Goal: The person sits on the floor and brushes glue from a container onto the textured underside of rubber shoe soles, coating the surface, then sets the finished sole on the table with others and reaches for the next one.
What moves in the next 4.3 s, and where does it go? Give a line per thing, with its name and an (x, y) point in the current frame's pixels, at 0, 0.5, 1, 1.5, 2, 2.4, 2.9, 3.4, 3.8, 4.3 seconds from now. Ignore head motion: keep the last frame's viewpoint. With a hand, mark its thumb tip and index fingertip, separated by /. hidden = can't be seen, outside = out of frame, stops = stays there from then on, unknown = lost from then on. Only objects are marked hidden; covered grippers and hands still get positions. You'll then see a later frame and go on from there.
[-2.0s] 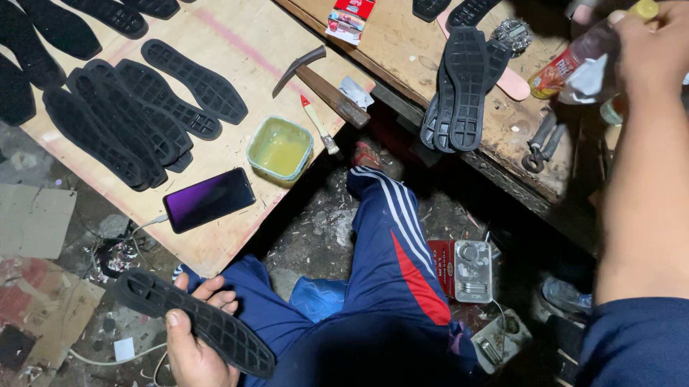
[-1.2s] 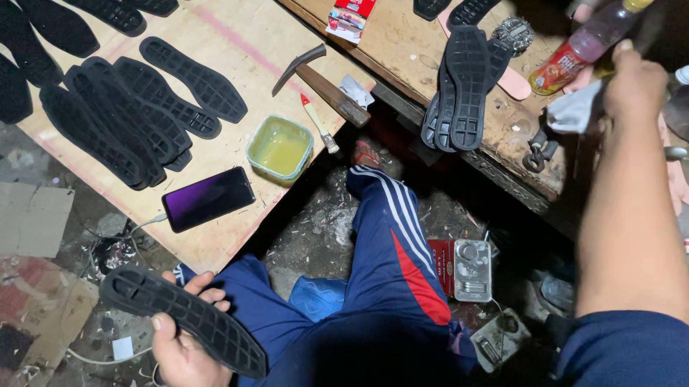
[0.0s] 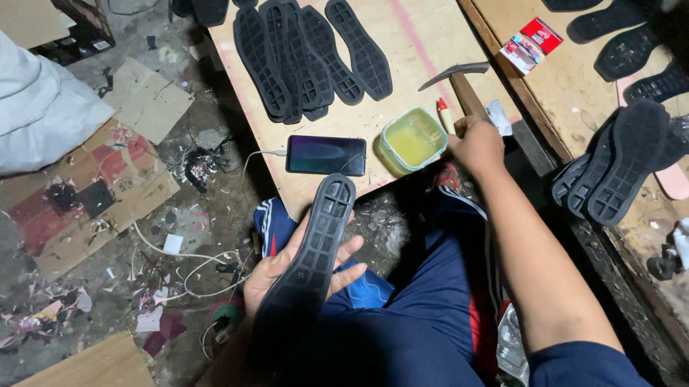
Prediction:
black rubber shoe sole: (308, 269) (309, 266) (308, 261) (337, 253) (364, 258) (363, 261) (360, 261) (350, 259) (342, 258) (349, 260)
cream brush with red tip: (448, 127) (442, 129) (448, 124) (467, 163) (462, 201) (449, 223) (467, 206) (477, 206) (445, 244) (451, 231)
left hand: (281, 254)/(324, 204) (292, 247)/(320, 199) (295, 252)/(319, 199) (324, 255)/(344, 190) (361, 275)/(372, 193) (355, 284)/(372, 194) (356, 284)/(370, 196) (335, 272)/(366, 193) (323, 261)/(357, 194) (328, 266)/(366, 198)
right hand: (437, 125)/(455, 117) (434, 135)/(441, 126) (436, 134)/(441, 126) (466, 155)/(465, 157) (451, 205)/(456, 189) (434, 226)/(447, 210) (446, 203)/(460, 192) (458, 206)/(468, 196) (427, 244)/(435, 230) (430, 234)/(439, 221)

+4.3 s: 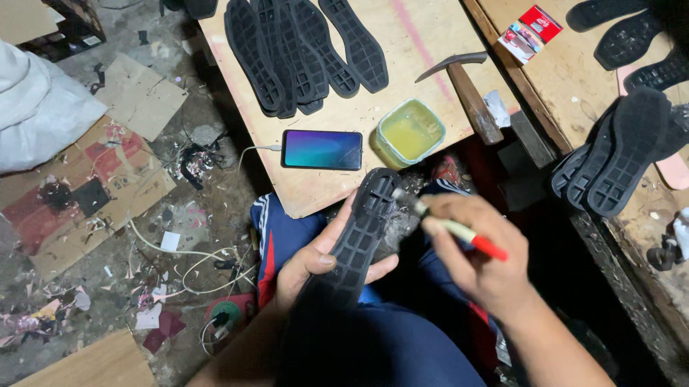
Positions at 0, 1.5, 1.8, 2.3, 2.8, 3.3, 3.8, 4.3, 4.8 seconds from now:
black rubber shoe sole: (347, 256) (329, 224) (341, 226) (351, 232) (355, 223) (367, 208) (371, 202) (375, 190) (334, 182)
cream brush with red tip: (449, 225) (454, 140) (482, 197) (476, 202) (455, 244) (470, 273) (465, 295) (458, 272) (459, 137)
left hand: (325, 262)/(363, 192) (289, 253)/(340, 177) (297, 257)/(356, 179) (299, 270)/(369, 192) (305, 253)/(374, 186) (319, 227)/(384, 155) (324, 215)/(386, 144) (329, 204)/(383, 140) (293, 205)/(334, 131)
right hand: (428, 229)/(437, 215) (439, 147)/(445, 135) (462, 207)/(465, 191) (451, 212)/(457, 196) (434, 252)/(436, 237) (445, 271)/(447, 257) (438, 289)/(441, 277) (430, 269)/(436, 255) (444, 146)/(446, 134)

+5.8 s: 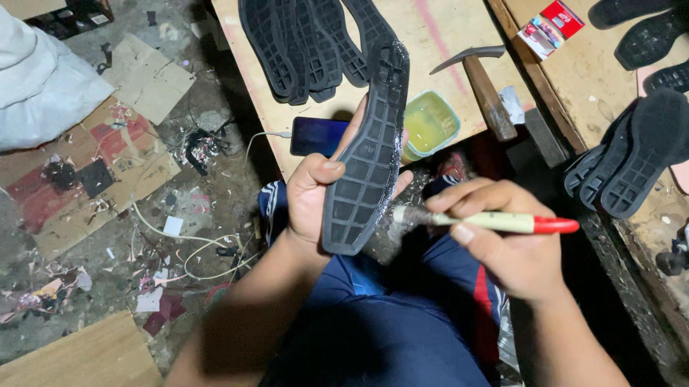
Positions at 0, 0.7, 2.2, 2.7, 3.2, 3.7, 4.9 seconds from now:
black rubber shoe sole: (371, 151) (377, 144) (397, 152) (407, 167) (370, 180) (334, 197) (381, 206)
cream brush with red tip: (484, 220) (434, 293) (471, 287) (440, 285) (535, 146) (443, 115) (460, 185)
left hand: (330, 168)/(376, 96) (340, 161)/(378, 88) (358, 153)/(404, 91) (362, 153)/(414, 112) (275, 177)/(363, 131) (256, 185)/(340, 138) (332, 209)/(392, 152)
right hand: (459, 226)/(464, 212) (410, 287)/(411, 273) (439, 283)/(441, 272) (418, 286)/(422, 267) (509, 147)/(507, 132) (431, 121)/(441, 112) (440, 184)/(443, 175)

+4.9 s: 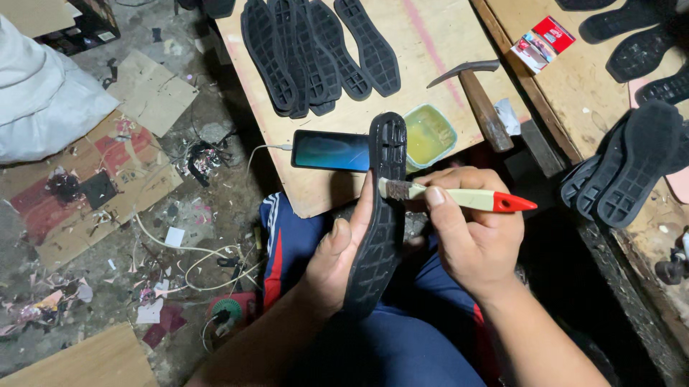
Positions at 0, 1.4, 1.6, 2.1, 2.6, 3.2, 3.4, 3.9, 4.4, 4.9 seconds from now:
black rubber shoe sole: (380, 217) (386, 213) (388, 219) (386, 207) (386, 205) (383, 233) (385, 237) (373, 236) (358, 224) (336, 218)
cream brush with red tip: (456, 197) (457, 224) (480, 197) (439, 258) (404, 300) (525, 184) (492, 194) (530, 175) (417, 267) (437, 132)
left hand: (332, 221)/(390, 164) (327, 202)/(395, 177) (323, 203)/(398, 177) (322, 175)/(395, 155) (319, 168)/(393, 146) (311, 213)/(398, 196) (312, 221)/(399, 201) (295, 219)/(389, 199) (298, 198)/(373, 182) (257, 196)/(349, 177)
right hand: (437, 195)/(440, 187) (433, 221)/(439, 204) (450, 201)/(458, 185) (414, 258)/(419, 239) (379, 299)/(386, 279) (482, 185)/(496, 168) (465, 188)/(479, 173) (494, 172)/(505, 164) (403, 268)/(404, 253) (422, 142)/(428, 134)

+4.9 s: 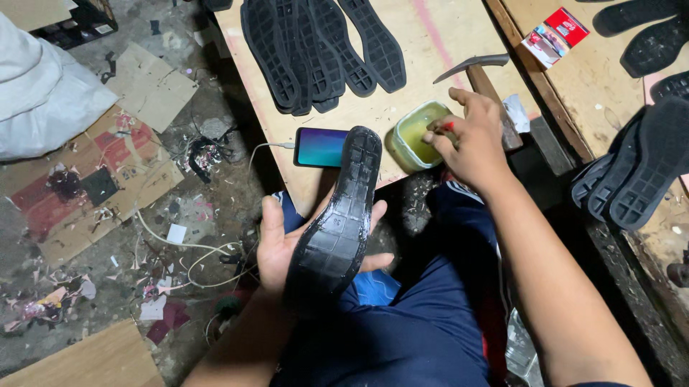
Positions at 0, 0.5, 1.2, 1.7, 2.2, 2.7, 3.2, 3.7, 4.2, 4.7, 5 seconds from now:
black rubber shoe sole: (340, 220) (345, 205) (387, 193) (390, 184) (390, 171) (390, 161) (375, 151) (352, 159) (312, 197) (326, 201) (350, 200)
cream brush with red tip: (444, 129) (483, 141) (466, 201) (425, 267) (435, 295) (438, 288) (432, 292) (436, 329) (449, 134) (469, 146) (482, 188)
left hand: (259, 198)/(354, 178) (267, 184)/(360, 159) (312, 163)/(401, 147) (325, 151)/(405, 130) (322, 139)/(400, 119) (318, 128)/(397, 104) (295, 129)/(377, 97) (270, 139)/(354, 101) (217, 180)/(329, 144) (245, 181)/(344, 150) (274, 172)/(372, 152)
right hand: (427, 140)/(434, 131) (469, 144)/(464, 141) (431, 217)/(440, 201) (398, 263)/(402, 245) (400, 295)/(399, 279) (413, 295)/(408, 281) (415, 295)/(415, 284) (413, 308)/(416, 295) (437, 142)/(442, 131) (455, 149)/(460, 140) (470, 193)/(466, 178)

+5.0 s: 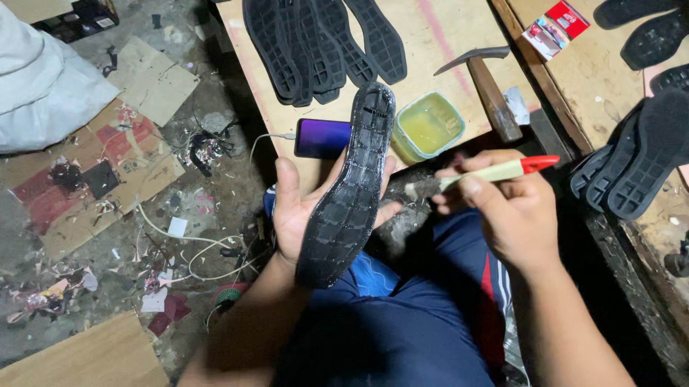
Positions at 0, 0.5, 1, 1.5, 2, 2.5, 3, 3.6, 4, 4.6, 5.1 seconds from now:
black rubber shoe sole: (351, 188) (358, 185) (369, 198) (362, 200) (364, 206) (344, 223) (334, 225) (358, 229) (366, 231) (367, 214) (375, 203)
cream brush with red tip: (481, 176) (434, 269) (456, 221) (437, 287) (437, 286) (486, 131) (456, 116) (503, 190) (483, 189) (477, 237) (487, 244)
left hand: (276, 160)/(372, 141) (287, 155)/(380, 137) (295, 167)/(382, 144) (282, 173)/(381, 150) (287, 182)/(381, 158) (261, 205)/(362, 169) (265, 198)/(354, 167) (297, 207)/(380, 183) (304, 211)/(382, 188) (299, 181)/(391, 167) (305, 161)/(394, 150)
right hand: (470, 182)/(466, 167) (414, 272)/(415, 256) (430, 231)/(433, 216) (418, 286)/(420, 273) (412, 278)/(418, 261) (474, 137)/(479, 123) (445, 129)/(448, 116) (476, 195)/(487, 179) (455, 197)/(463, 185) (448, 232)/(453, 221) (450, 237)/(453, 225)

